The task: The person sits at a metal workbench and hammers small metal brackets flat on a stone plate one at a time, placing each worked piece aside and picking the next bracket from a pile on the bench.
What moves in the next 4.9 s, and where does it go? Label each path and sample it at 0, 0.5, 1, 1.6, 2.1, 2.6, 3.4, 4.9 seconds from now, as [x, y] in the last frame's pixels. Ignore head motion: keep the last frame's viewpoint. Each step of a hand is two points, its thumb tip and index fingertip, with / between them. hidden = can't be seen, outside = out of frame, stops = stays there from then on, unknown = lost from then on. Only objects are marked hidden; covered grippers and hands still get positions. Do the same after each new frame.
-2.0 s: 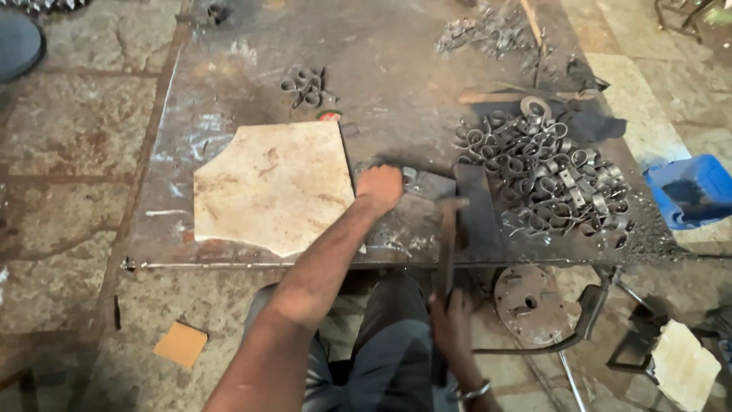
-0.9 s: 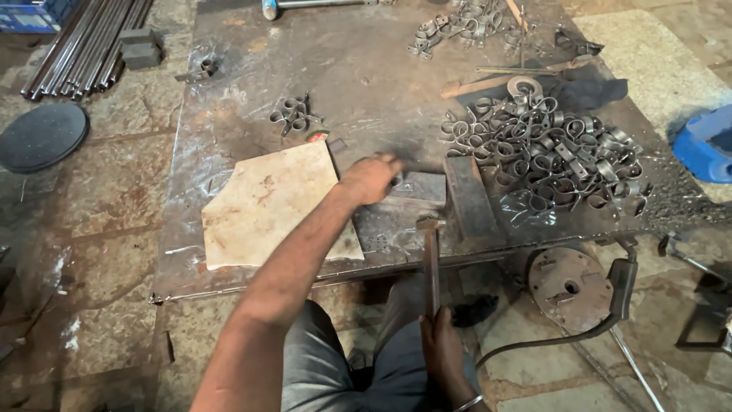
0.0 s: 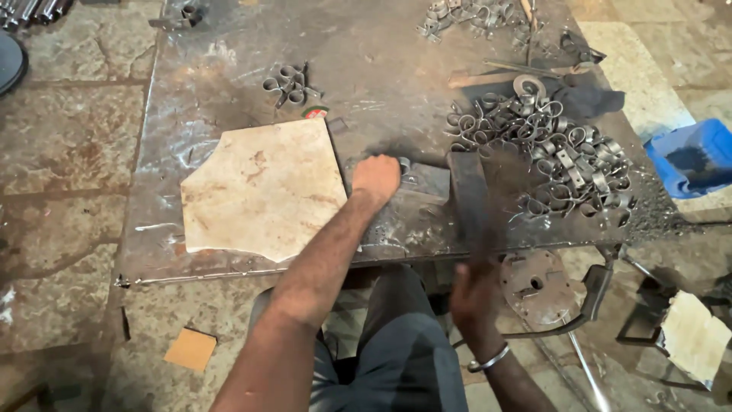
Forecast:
wooden-handled hammer: [489, 235] [440, 245] [418, 278] [416, 281] [421, 269] [422, 266] [427, 270] [405, 275]
looped metal bracket: [406, 171] [403, 171] [393, 170] [393, 183] [248, 193] [248, 190] [246, 182] [244, 178]
left hand: [391, 169]/[388, 173] [390, 169]/[388, 173] [370, 165]/[363, 152] [390, 178]/[376, 167] [248, 204]/[241, 189] [256, 213]/[239, 174] [261, 208]/[241, 167] [254, 207]/[238, 167]
right hand: [458, 269]/[474, 265] [443, 275]/[461, 267] [410, 320]/[421, 321] [407, 317]/[419, 321] [412, 309]/[423, 311] [413, 306]/[426, 311] [416, 310]/[428, 314] [391, 305]/[398, 308]

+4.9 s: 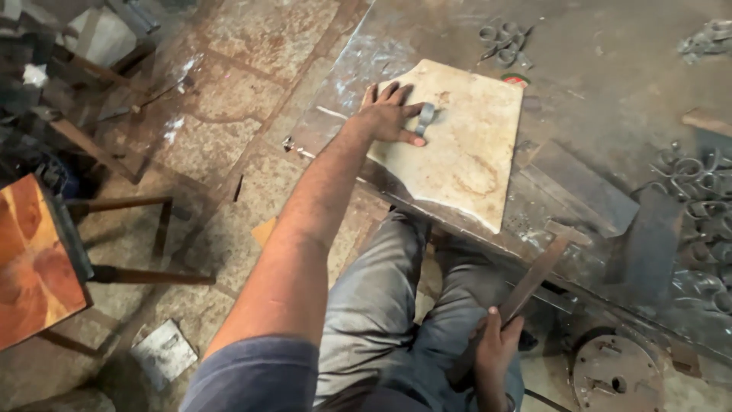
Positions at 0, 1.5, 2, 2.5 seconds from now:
wooden-handled hammer: [524, 291] outside outside [523, 312]
looped metal bracket: [426, 118] [441, 107] stops
left hand: [421, 149]/[423, 106] [418, 125]/[411, 87] unknown
right hand: [493, 309]/[496, 316] [679, 402]/[681, 401] outside [496, 323]/[499, 320]

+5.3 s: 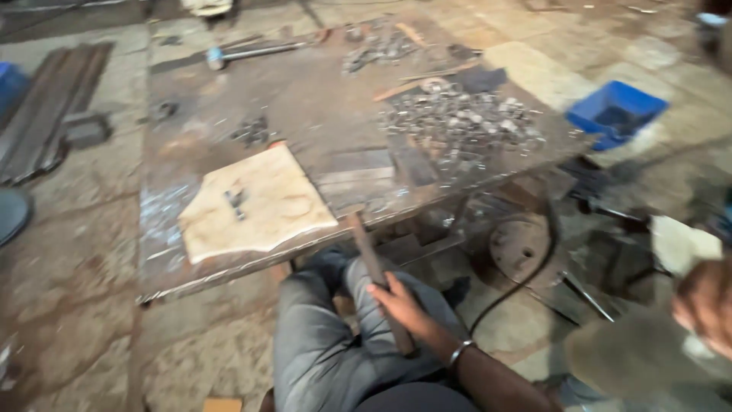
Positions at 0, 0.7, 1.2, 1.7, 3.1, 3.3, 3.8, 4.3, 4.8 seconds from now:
wooden-handled hammer: [375, 272] [367, 279] [316, 245] [316, 251] [307, 268] [307, 269] [329, 248] [314, 220] [311, 235]
looped metal bracket: [236, 203] [236, 203] [236, 203] [240, 218] [234, 210] [236, 202] [292, 258] [328, 277] [340, 314]
right hand: [368, 289]/[374, 284] [367, 289]/[365, 291] [319, 273]/[330, 260] [317, 277]/[327, 267] [309, 293]/[319, 281] [310, 294]/[319, 282] [338, 259]/[328, 265] [330, 253]/[323, 240] [333, 291]/[323, 268]

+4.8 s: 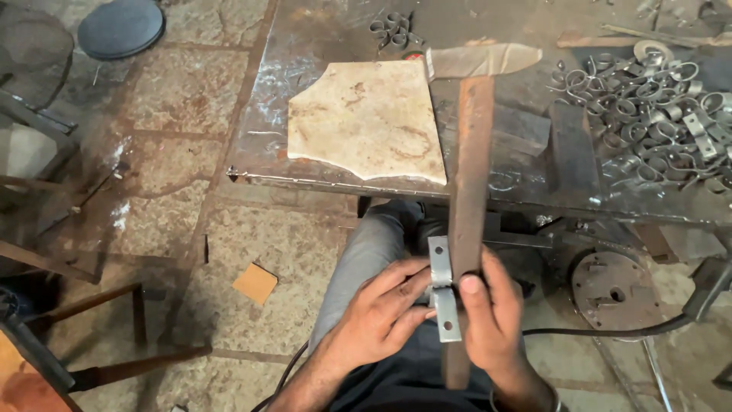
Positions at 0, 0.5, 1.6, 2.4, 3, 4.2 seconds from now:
wooden-handled hammer: [470, 200] [493, 226] [485, 237] [480, 240] [480, 243] [487, 242]
looped metal bracket: [444, 288] [460, 336] [459, 332] [458, 331] [462, 333] [463, 336]
left hand: [429, 312]/[434, 268] [441, 360]/[452, 311] [437, 341]/[454, 312] [437, 337]/[451, 311] [441, 333]/[452, 317] [443, 339]/[458, 319]
right hand: [471, 278]/[464, 242] [493, 320]/[482, 275] [506, 332]/[487, 290] [503, 328]/[486, 284] [507, 329]/[489, 285] [513, 331]/[493, 288]

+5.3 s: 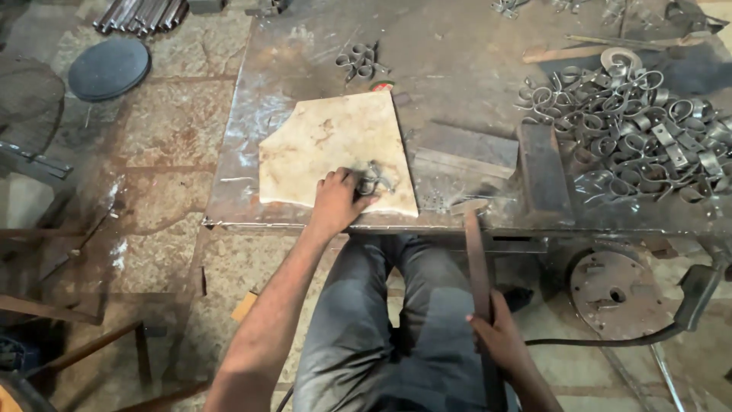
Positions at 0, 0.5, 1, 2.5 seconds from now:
wooden-handled hammer: [479, 286] [617, 270] [618, 232] [720, 243]
looped metal bracket: [373, 180] [540, 173] [538, 174] [541, 181]
left hand: [372, 198]/[360, 177] [535, 185]/[533, 163] [531, 187]/[522, 174] [527, 193]/[523, 180]
right hand: [469, 311]/[477, 293] [591, 289]/[600, 285] [607, 266]/[623, 260] [649, 265]/[672, 258]

